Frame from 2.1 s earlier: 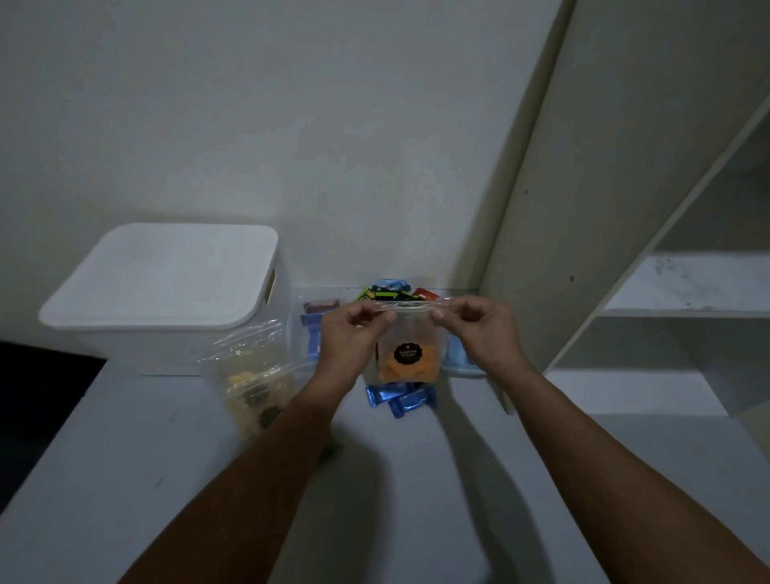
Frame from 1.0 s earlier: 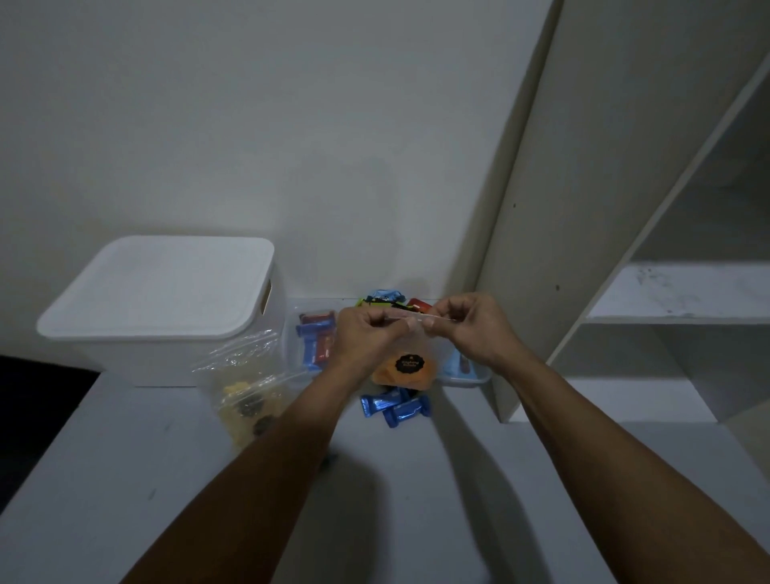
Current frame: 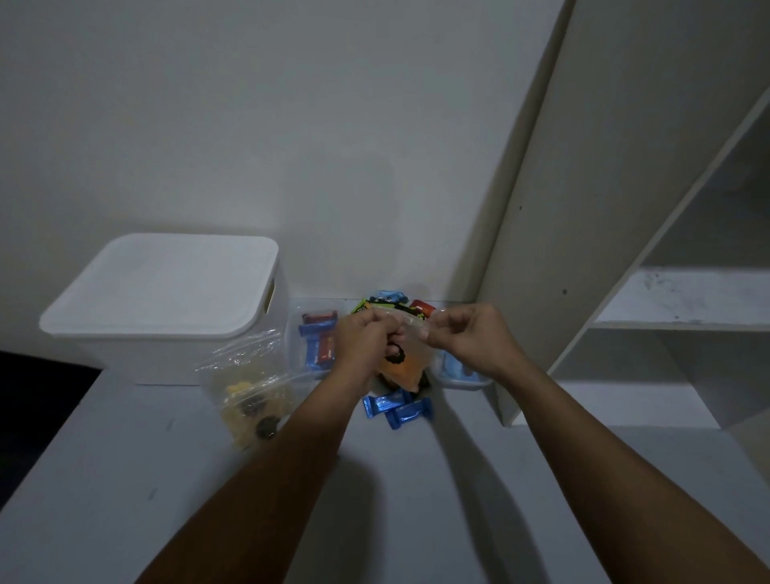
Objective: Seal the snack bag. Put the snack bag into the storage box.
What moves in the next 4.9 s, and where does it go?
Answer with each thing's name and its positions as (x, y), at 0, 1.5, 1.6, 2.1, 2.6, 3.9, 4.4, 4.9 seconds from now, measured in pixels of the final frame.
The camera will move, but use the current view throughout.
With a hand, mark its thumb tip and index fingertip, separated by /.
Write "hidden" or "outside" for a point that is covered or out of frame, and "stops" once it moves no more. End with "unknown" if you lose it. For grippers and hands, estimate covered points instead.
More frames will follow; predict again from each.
clear bag of orange snacks: (403, 353) (330, 453) stops
white box lid: (168, 285) (168, 285) (167, 285) (175, 284) (162, 257) (96, 517) (117, 517) (136, 506)
left hand: (395, 320)/(402, 322) (96, 323)/(93, 311) (74, 315)/(59, 307) (45, 314)/(50, 321) (20, 285)/(28, 283) outside (43, 487)/(15, 484) (186, 400)/(181, 366)
right hand: (421, 329)/(423, 326) (249, 314)/(261, 311) (237, 305)/(251, 303) (248, 299)/(255, 298) (234, 282)/(260, 266) (180, 492)/(186, 486) (173, 487)/(192, 490) (242, 359)/(241, 358)

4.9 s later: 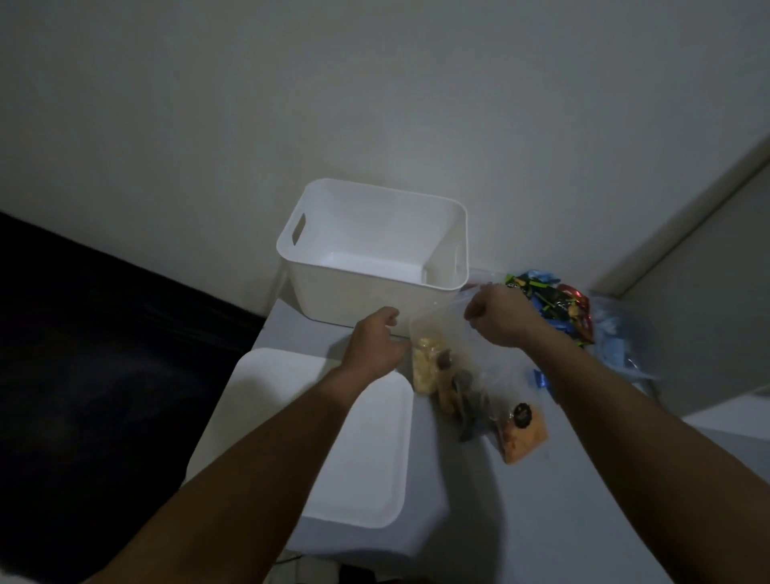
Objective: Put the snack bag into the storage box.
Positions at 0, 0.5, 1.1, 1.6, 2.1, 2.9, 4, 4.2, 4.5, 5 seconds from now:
clear bag of orange snacks: (517, 418) (517, 418) (517, 418) (517, 418) (517, 418) (523, 426) (461, 219) (444, 248) (440, 260) (436, 275)
clear bag of yellow snacks: (430, 358) (438, 358) (445, 242) (410, 249) (406, 273) (409, 263) stops
clear bag of brown snacks: (455, 385) (456, 387) (519, 238) (442, 241) (435, 255) (442, 266) hidden hidden hidden hidden
clear bag of dark snacks: (476, 409) (476, 409) (476, 409) (476, 409) (476, 409) (465, 384) (429, 227) (413, 236) (409, 234) (413, 274)
left hand: (411, 343)/(396, 311) (446, 322)/(442, 326) (431, 162)/(431, 176) (402, 205)/(410, 213) (423, 237)/(424, 238) (442, 361)/(422, 359) (415, 181)/(415, 185) (395, 193)/(397, 193) (391, 208)/(391, 213) (422, 256)/(410, 273)
right hand: (474, 316)/(464, 313) (480, 342)/(471, 335) (559, 183)/(558, 181) (459, 208)/(452, 218) (459, 225)/(457, 212) (519, 379)/(503, 375) (485, 189)/(483, 191) (456, 226)/(457, 222) (445, 244)/(452, 240) (439, 256)/(452, 238)

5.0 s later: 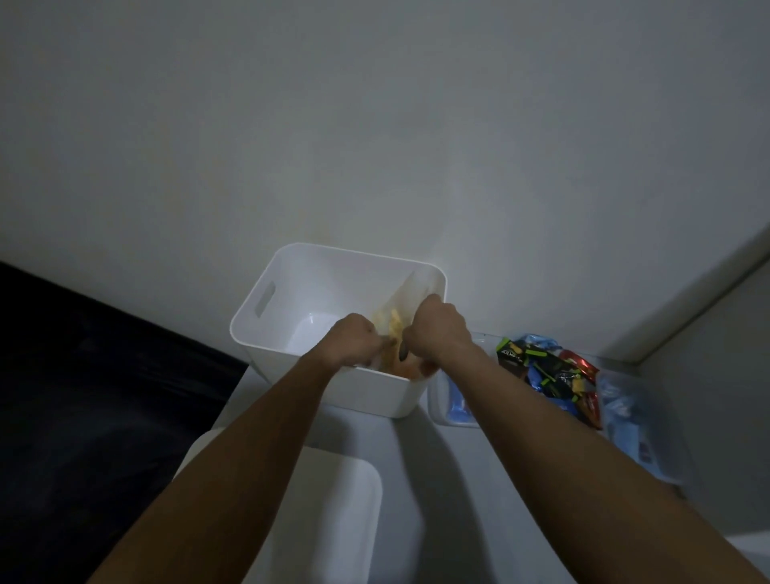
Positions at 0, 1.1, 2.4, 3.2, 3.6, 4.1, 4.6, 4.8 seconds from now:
clear bag of orange snacks: (404, 360) (420, 361) (410, 359) stops
clear tub of light blue packets: (628, 424) (628, 424) (628, 424) (630, 428) (563, 371) (472, 371) (487, 370) (523, 344)
clear tub of blue and red packets: (456, 401) (456, 401) (456, 401) (456, 401) (456, 401) (456, 401) (487, 415) (523, 391)
left hand: (390, 337)/(378, 354) (407, 343)/(398, 351) (546, 354)/(538, 354) (612, 433)/(613, 437) (540, 380)/(542, 386) (459, 395)/(444, 393) (468, 374)/(463, 385) (503, 347)/(500, 354)
right hand: (406, 340)/(424, 317) (433, 329)/(439, 316) (613, 403)/(615, 415) (659, 443)/(668, 454) (604, 387)/(595, 387) (514, 393)/(510, 397) (515, 389)/(509, 386) (558, 357)/(552, 356)

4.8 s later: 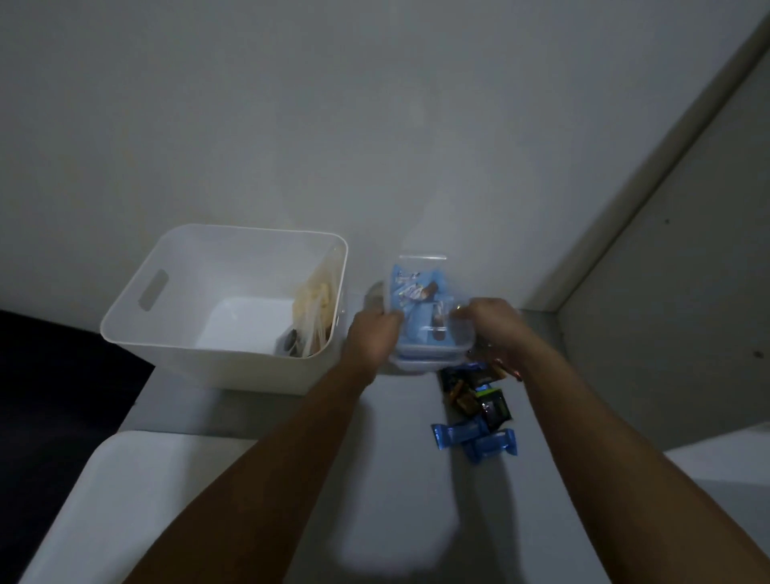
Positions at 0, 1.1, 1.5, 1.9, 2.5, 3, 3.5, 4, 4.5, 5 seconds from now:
clear tub of light blue packets: (427, 307) (244, 315) (215, 317) (213, 311) stops
clear tub of blue and red packets: (427, 354) hidden hidden hidden (246, 324) stops
handful of mostly blue wrapped snacks: hidden hidden hidden hidden hidden (462, 413) (461, 397) (461, 400) (457, 393) (439, 341)
handful of blue and black wrapped snacks: hidden hidden hidden hidden hidden (491, 403) (490, 388) (489, 393) (514, 375) (488, 330)
left hand: (399, 313)/(400, 320) (196, 303)/(198, 303) (149, 266)/(158, 286) (150, 256)/(155, 263) (366, 271)/(367, 259) (470, 450)/(464, 371) (464, 419)/(454, 367) (467, 415)/(456, 387) (464, 398)/(458, 384) (436, 350)/(428, 351)
right hand: (452, 316)/(450, 316) (246, 333)/(244, 335) (220, 336)/(207, 336) (218, 314)/(245, 316) (406, 304)/(406, 305) (495, 459)/(501, 366) (491, 426)/(482, 368) (492, 411)/(480, 380) (512, 388)/(512, 372) (491, 350)/(491, 329)

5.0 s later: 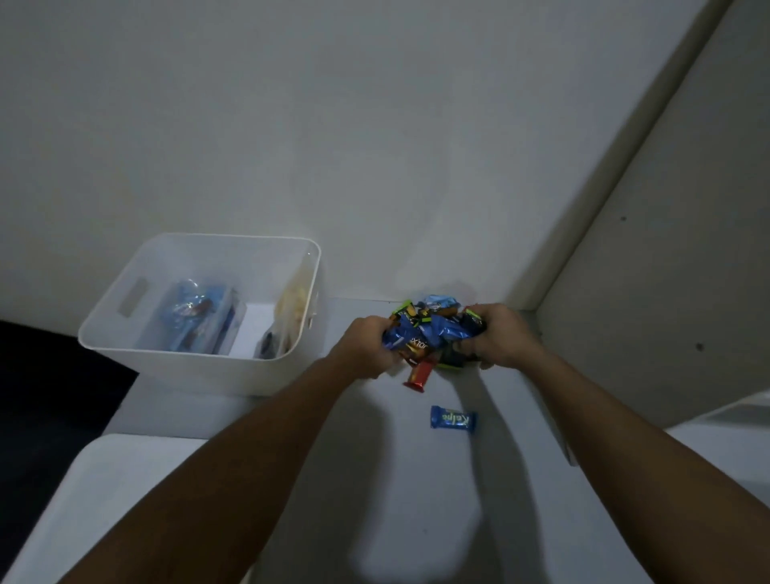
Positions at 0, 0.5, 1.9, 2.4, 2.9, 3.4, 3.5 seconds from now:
handful of mostly blue wrapped snacks: (407, 341) (382, 364) (398, 415) (386, 356) (263, 281) (231, 330) (231, 330)
handful of blue and black wrapped snacks: (455, 329) (434, 342) (444, 402) (449, 346) (320, 277) hidden hidden
left hand: (403, 350)/(395, 351) (375, 374)/(370, 368) (403, 456)/(402, 411) (383, 378)/(393, 358) (275, 303)/(271, 285) (222, 277)/(213, 278) (229, 273)/(223, 276)
right hand: (458, 349)/(459, 328) (435, 367)/(437, 330) (452, 416)/(449, 385) (445, 361)/(446, 339) (310, 284)/(319, 271) (264, 277)/(284, 279) (278, 270)/(290, 272)

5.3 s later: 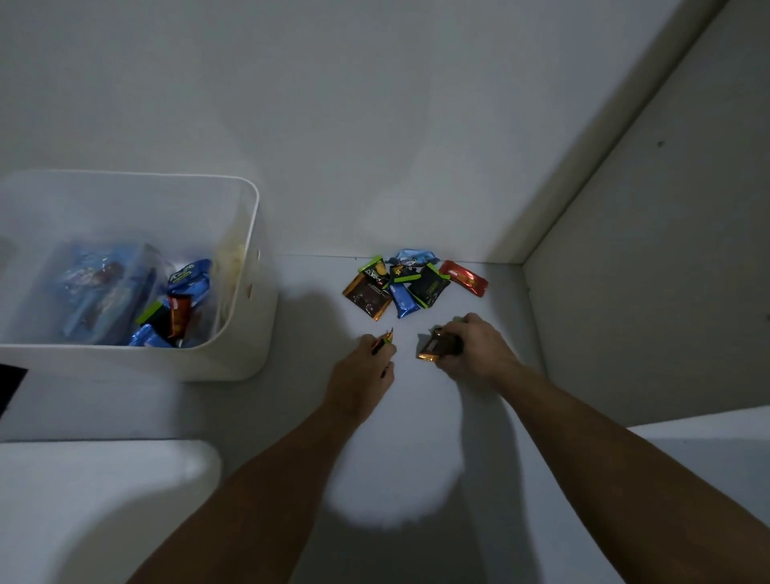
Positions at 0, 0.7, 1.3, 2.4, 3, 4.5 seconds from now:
brown and orange snack packets: (383, 343) (235, 231) (158, 314) stops
handful of dark brown snack packets: (438, 346) (299, 218) (185, 302) stops
handful of brown, yellow and blue packets: (371, 293) (371, 293) hidden (386, 281) (390, 295) (346, 364)
handful of black and green packets: (428, 284) hidden hidden (431, 281) (437, 289) (417, 360)
left hand: (387, 374)/(387, 362) (230, 245)/(224, 231) (74, 233)/(110, 255) (412, 313)/(387, 277) (401, 314)/(396, 289) (347, 373)/(350, 375)
right hand: (437, 363)/(435, 334) (279, 247)/(278, 216) (145, 227)/(172, 206) (437, 295)/(444, 272) (435, 305)/(438, 279) (413, 375)/(416, 348)

